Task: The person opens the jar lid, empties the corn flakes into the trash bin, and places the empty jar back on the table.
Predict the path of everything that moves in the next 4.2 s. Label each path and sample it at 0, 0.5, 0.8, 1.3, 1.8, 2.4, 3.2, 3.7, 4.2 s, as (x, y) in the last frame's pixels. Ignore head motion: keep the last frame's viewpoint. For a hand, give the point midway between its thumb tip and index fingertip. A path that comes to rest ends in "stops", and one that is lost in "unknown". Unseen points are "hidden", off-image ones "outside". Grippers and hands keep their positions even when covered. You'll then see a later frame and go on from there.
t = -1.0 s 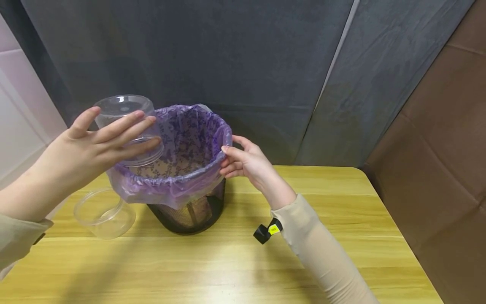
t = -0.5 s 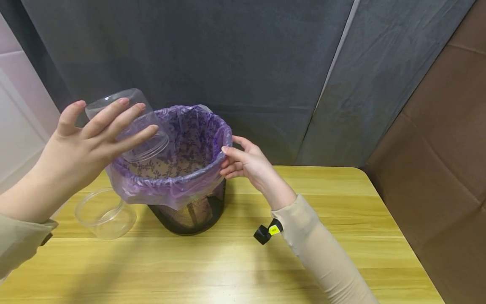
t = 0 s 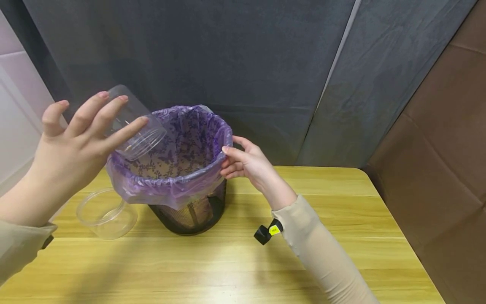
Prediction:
clear plastic jar: (128, 123) (118, 121) (112, 122) (96, 125) (83, 130) (71, 135) (52, 149) (42, 162) (40, 174)
left hand: (114, 125) (102, 124) (102, 125) (89, 131) (73, 131) (59, 138) (49, 153) (32, 163) (30, 177)

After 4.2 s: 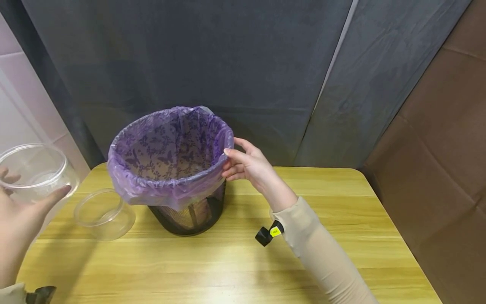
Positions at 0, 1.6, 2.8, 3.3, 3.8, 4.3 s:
clear plastic jar: (37, 174) (35, 206) (48, 221) (54, 228) (63, 231) (64, 231)
left hand: (27, 177) (26, 207) (40, 226) (46, 231) (54, 233) (53, 234)

